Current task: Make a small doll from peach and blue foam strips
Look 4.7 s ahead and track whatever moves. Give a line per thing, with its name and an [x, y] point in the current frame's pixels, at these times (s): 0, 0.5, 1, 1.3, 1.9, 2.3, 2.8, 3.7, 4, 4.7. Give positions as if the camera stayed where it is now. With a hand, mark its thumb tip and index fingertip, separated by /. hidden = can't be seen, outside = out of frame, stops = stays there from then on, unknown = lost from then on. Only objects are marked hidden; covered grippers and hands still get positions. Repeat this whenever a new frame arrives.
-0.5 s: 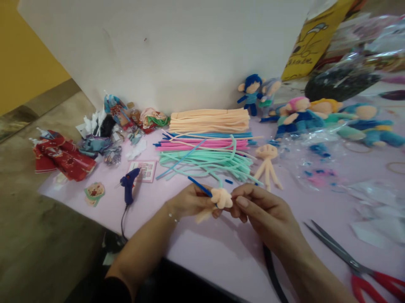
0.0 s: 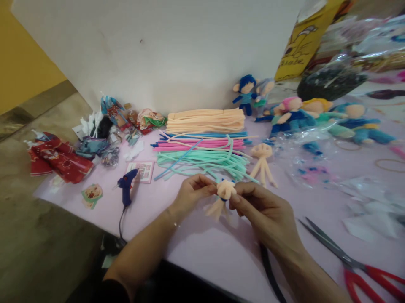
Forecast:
peach pipe-cleaner doll: [225, 192] [223, 185] [224, 186] [221, 183] [221, 185] [222, 186] [225, 192] [228, 197] [227, 199] [230, 203]
blue pipe-cleaner strip: [223, 199] [225, 195] [230, 197] [234, 197] [238, 208] [235, 209] [241, 222] [242, 211] hidden hidden
left hand: [218, 186]/[211, 187] [227, 195]/[218, 191] [225, 191]/[217, 192] [222, 187]/[217, 187] [223, 190]/[218, 190] [223, 190]/[219, 192] [222, 195]/[220, 197] [221, 196]/[221, 198] [221, 198]/[220, 200] [226, 201]/[223, 207]
right hand: [227, 192]/[227, 198] [222, 185]/[222, 190] [221, 184]/[227, 198] [238, 180]/[230, 184] [225, 183]/[226, 195] [226, 184]/[232, 201] [236, 184]/[230, 199] [241, 188]/[228, 191] [232, 196]/[229, 201] [228, 196]/[237, 215]

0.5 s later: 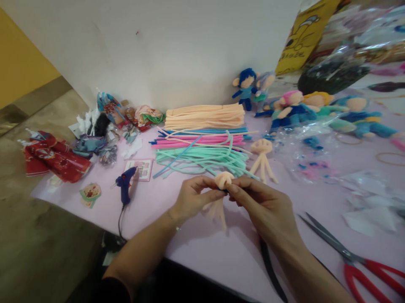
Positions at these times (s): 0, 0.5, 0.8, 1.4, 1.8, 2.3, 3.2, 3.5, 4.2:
peach pipe-cleaner doll: [223, 182] [224, 183] [221, 179] [222, 182] [223, 183] [225, 188] [229, 194] [228, 196] [231, 200]
blue pipe-cleaner strip: [225, 192] [231, 193] [234, 194] [238, 205] [236, 206] [242, 219] [242, 208] hidden hidden
left hand: [227, 192]/[218, 187] [226, 188]/[217, 188] [222, 184]/[218, 184] [224, 187]/[218, 187] [223, 187]/[219, 189] [222, 192]/[220, 194] [222, 193]/[222, 195] [222, 195]/[220, 197] [226, 198]/[224, 204]
right hand: [222, 182]/[223, 187] [222, 181]/[228, 195] [239, 177]/[231, 181] [225, 180]/[226, 191] [226, 181]/[233, 198] [237, 181]/[231, 196] [242, 185]/[229, 188] [233, 193]/[230, 198] [229, 193]/[237, 212]

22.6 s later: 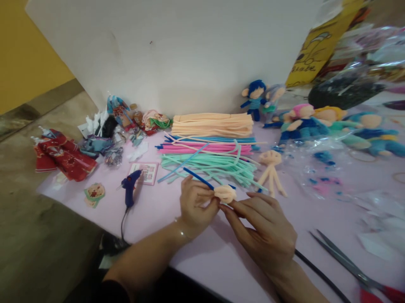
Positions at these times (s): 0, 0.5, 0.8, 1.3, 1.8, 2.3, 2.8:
peach pipe-cleaner doll: [225, 194] [228, 201] [224, 199] [225, 191] [228, 199] [232, 201] [231, 203]
blue pipe-cleaner strip: [199, 178] [202, 183] [200, 179] [220, 173] [230, 178] [237, 184] [248, 189]
left hand: [215, 192]/[213, 196] [222, 197]/[216, 204] [220, 195]/[214, 197] [228, 197]/[217, 192] [232, 204]/[220, 198] [233, 207]/[224, 202] [235, 213]/[226, 202]
right hand: [222, 197]/[224, 207] [224, 200]/[228, 217] [222, 199]/[220, 210] [238, 192]/[233, 193] [237, 196]/[236, 205] [238, 200]/[236, 208] [237, 197]/[236, 206]

